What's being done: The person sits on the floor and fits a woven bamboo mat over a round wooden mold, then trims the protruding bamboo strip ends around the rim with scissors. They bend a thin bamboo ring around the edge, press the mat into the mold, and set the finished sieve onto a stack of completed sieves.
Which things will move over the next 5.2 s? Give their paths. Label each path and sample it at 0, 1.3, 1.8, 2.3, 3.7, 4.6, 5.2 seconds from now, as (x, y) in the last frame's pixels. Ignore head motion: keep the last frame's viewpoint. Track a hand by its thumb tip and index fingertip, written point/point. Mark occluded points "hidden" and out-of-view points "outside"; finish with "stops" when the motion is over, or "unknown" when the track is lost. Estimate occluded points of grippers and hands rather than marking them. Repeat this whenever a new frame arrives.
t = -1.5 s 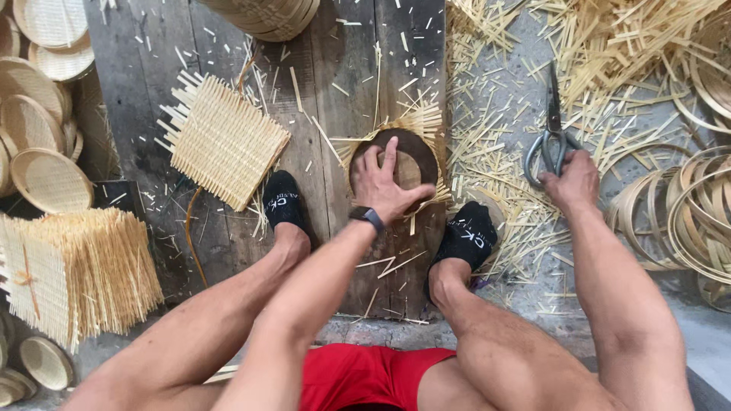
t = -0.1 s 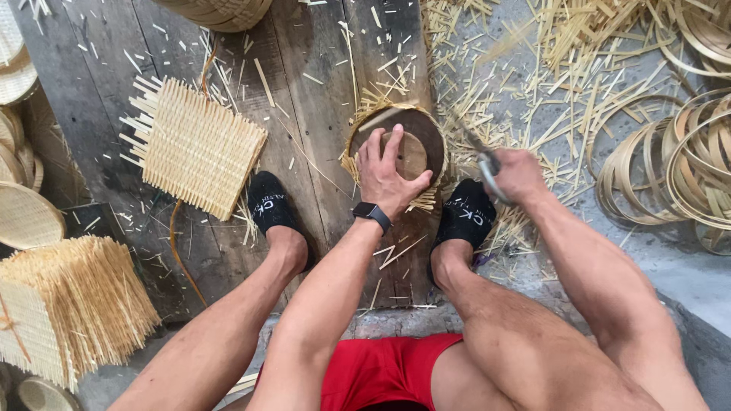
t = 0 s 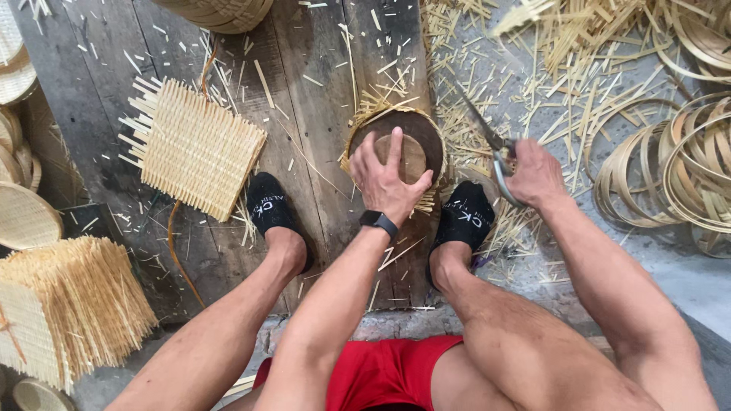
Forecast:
large metal scissors: (496, 144) (470, 132) (470, 132) (466, 133) (447, 131) (444, 122) (458, 131)
left hand: (429, 174)/(399, 127) (415, 194)/(391, 132) (401, 195)/(407, 143) (416, 172)/(357, 135) (406, 195)/(402, 127) (413, 205)/(433, 155) (409, 209)/(433, 165)
right hand: (492, 168)/(513, 161) (493, 134)/(507, 131) (489, 136)/(510, 134) (483, 146)/(503, 131) (476, 136)/(497, 131) (473, 137)/(492, 124) (471, 152)/(494, 127)

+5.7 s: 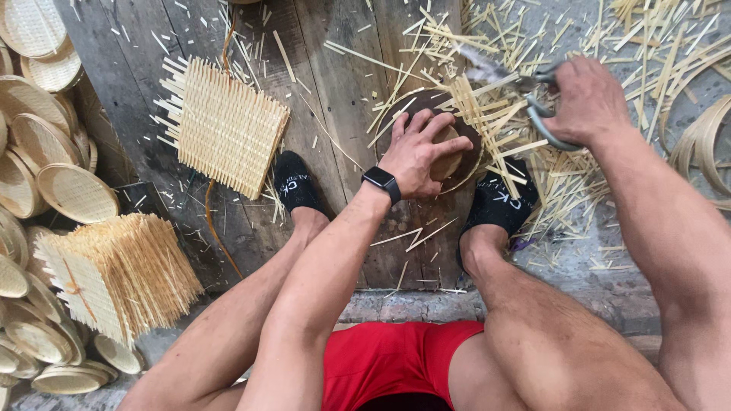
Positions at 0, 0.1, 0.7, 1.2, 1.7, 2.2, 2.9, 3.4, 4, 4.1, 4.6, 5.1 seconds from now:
large metal scissors: (523, 82) (568, 91) (566, 107) (606, 63) stops
round dark wooden mold: (429, 142) (428, 140) (424, 136) (440, 143) (444, 144) (444, 145) (439, 116) (445, 119) (519, 149) (516, 143) (520, 134) (522, 130)
round woven bamboo sieve: (429, 142) (428, 140) (424, 137) (440, 141) (445, 143) (445, 144) (439, 121) (425, 111) (374, 109) (371, 109) (415, 54) hidden
left hand: (435, 188)/(469, 142) (445, 184)/(467, 131) (451, 151)/(386, 110) (426, 118)/(419, 89) (431, 116)/(425, 86) (401, 144)/(397, 140) (430, 166)/(430, 169) (417, 141)/(405, 112) (311, 75)/(325, 90) (347, 86)/(328, 78) (386, 119)/(402, 97) unknown
right hand: (533, 111)/(559, 94) (547, 94)/(565, 97) (545, 109)/(567, 118) (495, 119)/(505, 98) (480, 110)/(486, 102) (493, 134)/(495, 133) (476, 148)/(473, 153) (420, 157)/(462, 99) (575, 158)/(527, 129) (568, 155)/(517, 133) (569, 149)/(523, 124) (563, 135)/(520, 117)

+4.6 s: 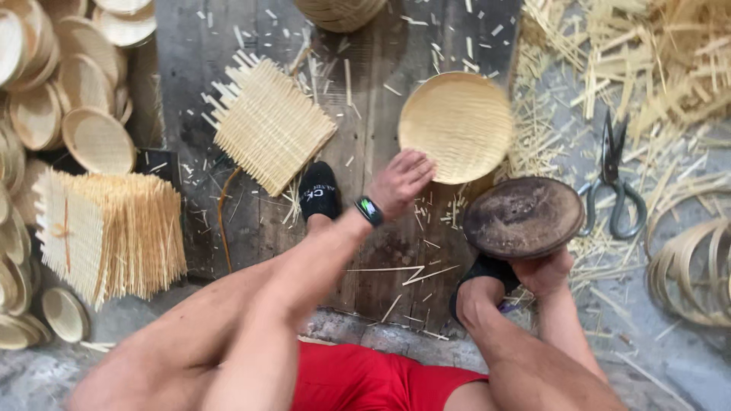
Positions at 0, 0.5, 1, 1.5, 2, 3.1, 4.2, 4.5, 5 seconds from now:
round dark wooden mold: (523, 218) (526, 215) (518, 211) (452, 159) (452, 158) hidden hidden hidden hidden
square woven bamboo mat: (272, 126) (272, 126) (272, 126) (272, 126) (251, 105) (438, 154) (451, 175) (450, 176) (449, 170)
right hand: (567, 243)/(530, 210) (564, 230)/(529, 204) (551, 221)/(520, 201) (486, 174)/(472, 172) (499, 196)/(490, 195) (492, 187)/(500, 181) (494, 191)/(500, 184) (492, 191)/(500, 184) (512, 193)/(523, 187)

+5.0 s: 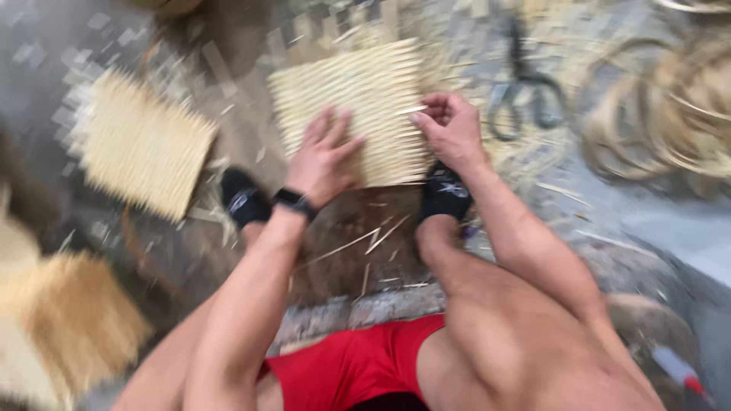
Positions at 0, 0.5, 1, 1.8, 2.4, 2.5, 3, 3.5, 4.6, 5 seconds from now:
thin bamboo ring: hidden outside outside (367, 91) (346, 129) (339, 116) (335, 116) (335, 125) (351, 124) (350, 122)
left hand: (350, 183)/(363, 138) (360, 167)/(356, 121) (364, 172)/(350, 126) (248, 111)/(285, 135) (241, 107)/(255, 147) (231, 112)/(255, 146) (235, 118)/(255, 152) (243, 100)/(257, 124) (302, 134)/(293, 126) (303, 130)/(292, 123)
right hand: (424, 113)/(433, 101) (668, 171)/(689, 157) outside (451, 3)/(421, 17) (419, 37)/(424, 92) (428, 38)/(421, 91) (427, 51)/(417, 94) (401, 68)/(399, 85) (401, 108)/(406, 98) (401, 100)/(406, 94)

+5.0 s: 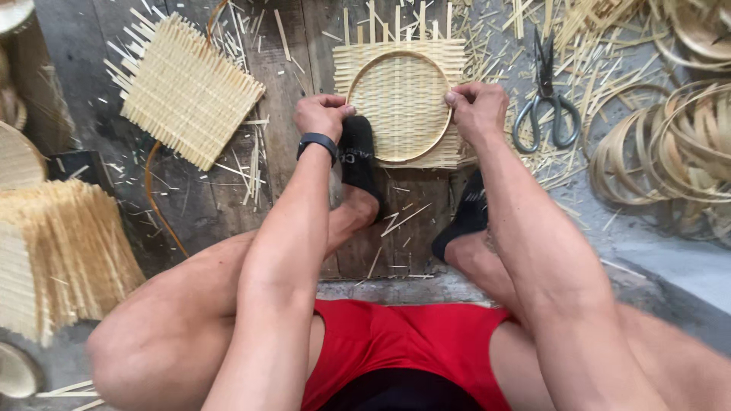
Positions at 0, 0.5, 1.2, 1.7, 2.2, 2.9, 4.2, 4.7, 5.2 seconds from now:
large metal scissors: (545, 94) (545, 94) (545, 94) (545, 94) (545, 94) (546, 109) (470, 109) (469, 106) (464, 100)
round dark wooden mold: hidden hidden hidden hidden (420, 84) (409, 89) (404, 103) stops
square woven bamboo mat: (399, 104) (400, 100) (400, 89) (402, 94) (422, 82) (415, 77) (408, 96) (410, 98) (412, 102)
thin bamboo ring: (397, 106) (400, 107) (400, 101) (402, 103) (405, 98) (409, 89) (404, 103) stops
left hand: (351, 106)/(343, 98) (358, 90)/(349, 81) (394, 49)/(393, 46) (395, 45)/(388, 47) (405, 116)/(414, 102) (432, 116)/(410, 52) (429, 130)/(403, 74) (423, 137)/(408, 78) (409, 151)/(428, 87)
right hand: (449, 95)/(454, 91) (421, 121)/(426, 82) (396, 91)/(395, 66) (429, 27)/(415, 40) (575, 142)/(583, 135) (525, 135)/(529, 132) (486, 126)/(504, 110) (490, 115)/(506, 110) (482, 114)/(506, 107)

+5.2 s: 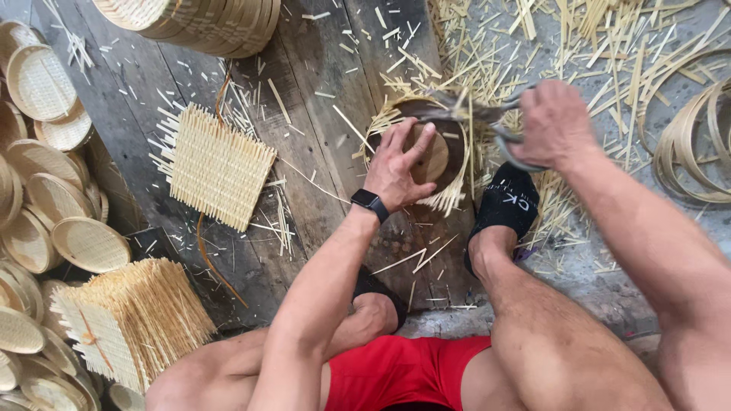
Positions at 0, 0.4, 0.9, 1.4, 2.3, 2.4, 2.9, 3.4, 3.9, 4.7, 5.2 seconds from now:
large metal scissors: (487, 115) (494, 115) (483, 112) (477, 113) (476, 109) (490, 114) (495, 115) (486, 115) (484, 118) (488, 117) (511, 112)
left hand: (430, 189)/(435, 125) (448, 171)/(420, 118) (439, 188)/(445, 130) (424, 192)/(446, 138) (436, 178)/(408, 118) (431, 182)/(413, 119) (447, 177)/(423, 118) (430, 191)/(443, 129) (448, 182)/(438, 121) (451, 190)/(428, 125) (428, 201)/(443, 137)
right hand: (510, 127)/(539, 114) (512, 129)/(541, 111) (507, 129)/(539, 113) (514, 115)/(531, 111) (516, 119)/(536, 114) (528, 117)/(545, 115) (519, 122)/(548, 116) (508, 132)/(541, 113) (508, 132)/(539, 111) (506, 136)/(539, 109) (521, 135)/(553, 124)

